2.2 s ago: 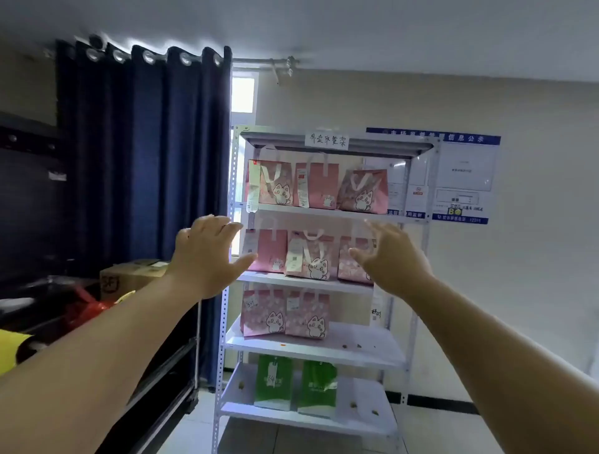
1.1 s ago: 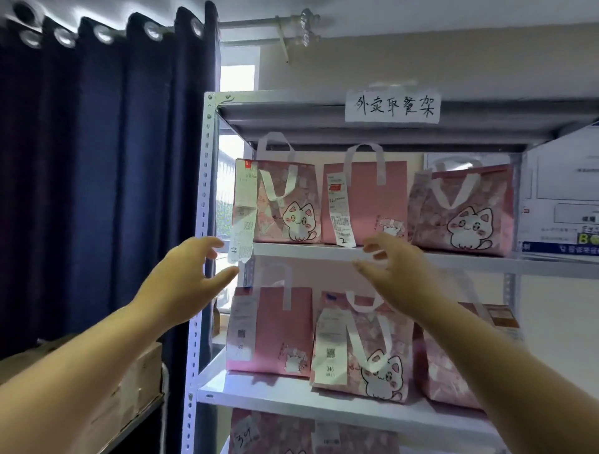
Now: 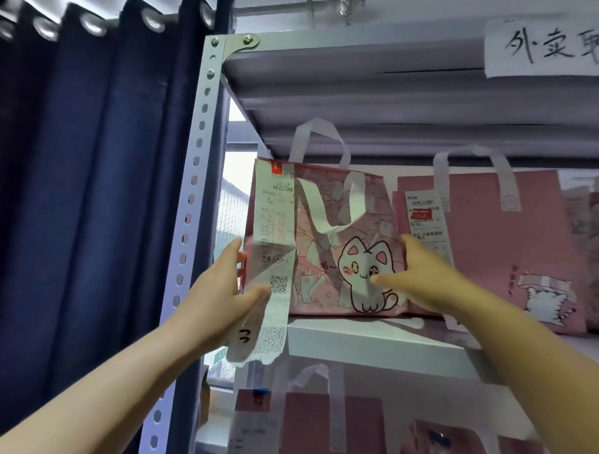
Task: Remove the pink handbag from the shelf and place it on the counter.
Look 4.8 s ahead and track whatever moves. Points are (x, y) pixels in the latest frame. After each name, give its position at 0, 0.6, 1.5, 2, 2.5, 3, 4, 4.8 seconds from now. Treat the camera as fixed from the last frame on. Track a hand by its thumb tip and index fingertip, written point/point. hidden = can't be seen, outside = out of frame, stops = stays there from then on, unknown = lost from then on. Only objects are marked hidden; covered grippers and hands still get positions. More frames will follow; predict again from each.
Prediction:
plain pink bag with receipt marked 2: (491, 248) (491, 248) (491, 248) (491, 248) (478, 251) (476, 251) (499, 245) (472, 241)
left hand: (273, 280)/(262, 232) (252, 283)/(270, 246) (351, 251)/(343, 220) (469, 277)/(448, 235) (418, 283)/(413, 270) (416, 278)/(403, 268) (445, 259)/(422, 259) outside
right hand: (368, 276)/(392, 237) (379, 270)/(394, 244) (445, 246)/(456, 238) (569, 266)/(555, 243) (590, 276)/(574, 278) (566, 271)/(565, 275) outside outside

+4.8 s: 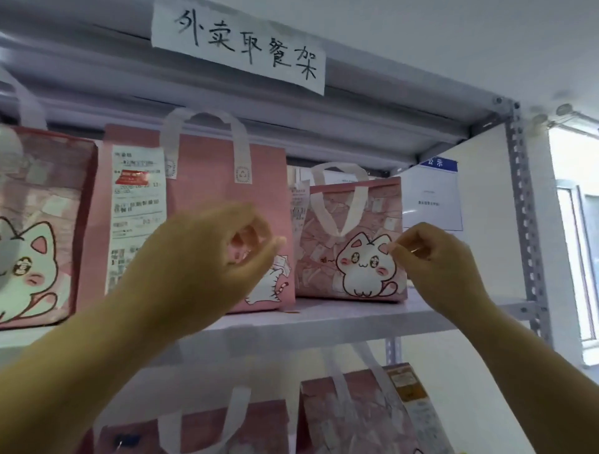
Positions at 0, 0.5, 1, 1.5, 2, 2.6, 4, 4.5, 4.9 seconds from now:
pink cat-print bag with receipt marked 1: (351, 241) (359, 244) (369, 242) (382, 228) (378, 227) (360, 242) (378, 298) hidden hidden
left hand: (290, 243)/(275, 248) (366, 255)/(348, 264) (332, 250)/(323, 231) (323, 246)/(317, 215) (322, 242)/(323, 223) (307, 247)/(311, 235) unknown
right hand: (389, 245)/(396, 251) (386, 245)/(402, 260) (426, 246)/(434, 258) (436, 241)/(437, 253) (426, 239)/(426, 250) (414, 246)/(416, 246) outside outside outside

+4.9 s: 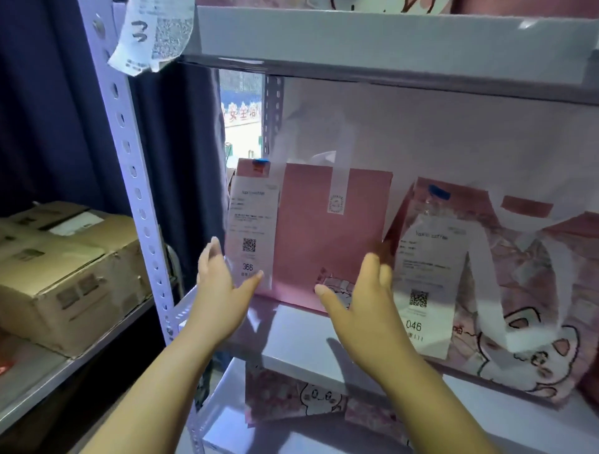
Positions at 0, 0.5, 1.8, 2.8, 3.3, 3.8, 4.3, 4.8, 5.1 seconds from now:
plain pink bag with receipt 366: (309, 236) (310, 236) (291, 232) (291, 232) (291, 232) (291, 232) hidden hidden hidden
pink cat-print bag with receipt 046: (496, 290) (496, 290) (496, 290) (475, 282) (447, 277) stops
left hand: (258, 270)/(214, 234) (232, 281)/(236, 243) (382, 305)/(384, 279) (380, 300)/(390, 285) (452, 333)/(470, 336) outside outside outside outside
right hand: (319, 280)/(355, 252) (332, 271)/(352, 265) (560, 355)/(593, 340) (571, 351)/(577, 324) outside outside outside outside outside

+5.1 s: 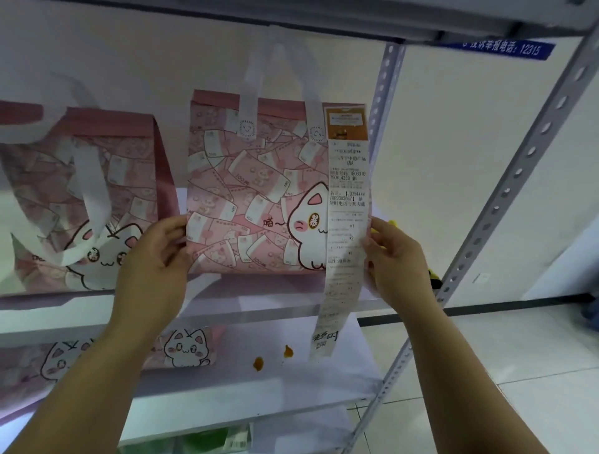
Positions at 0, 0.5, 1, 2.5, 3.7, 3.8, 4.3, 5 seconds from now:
pink cat-print bag with long orange-topped receipt: (276, 185) (309, 278) hidden outside outside outside stops
left hand: (194, 246)/(195, 216) (161, 344)/(162, 325) outside outside outside outside outside outside
right hand: (365, 237)/(351, 217) (459, 374)/(450, 349) unknown

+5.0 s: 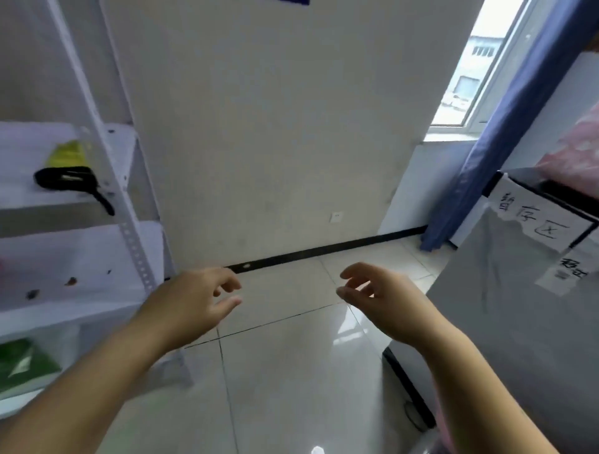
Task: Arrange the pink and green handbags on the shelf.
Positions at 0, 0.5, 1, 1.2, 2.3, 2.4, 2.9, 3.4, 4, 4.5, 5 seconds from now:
left hand: (244, 296)/(243, 289) outside unknown
right hand: (336, 286)/(338, 274) outside outside outside outside outside outside outside outside outside outside

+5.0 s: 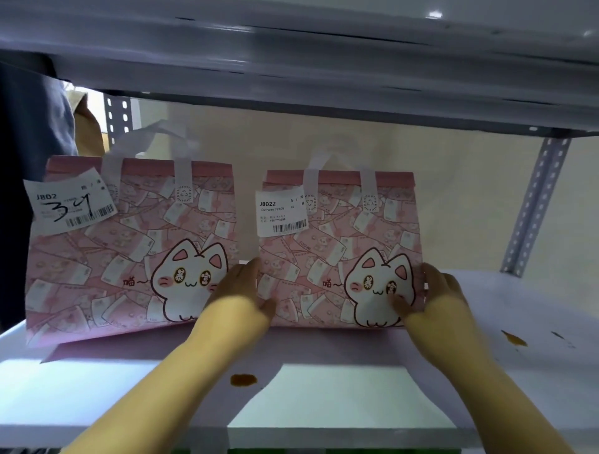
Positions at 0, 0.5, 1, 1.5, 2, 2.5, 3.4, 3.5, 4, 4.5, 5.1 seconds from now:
green pizza bag marked 14: outside outside outside outside outside (231, 453) (215, 440) stops
left hand: (274, 293)/(262, 257) (282, 334)/(271, 301) outside outside outside outside outside outside outside outside outside
right hand: (394, 296)/(411, 267) (371, 325)/(377, 301) outside outside outside outside outside outside outside outside outside

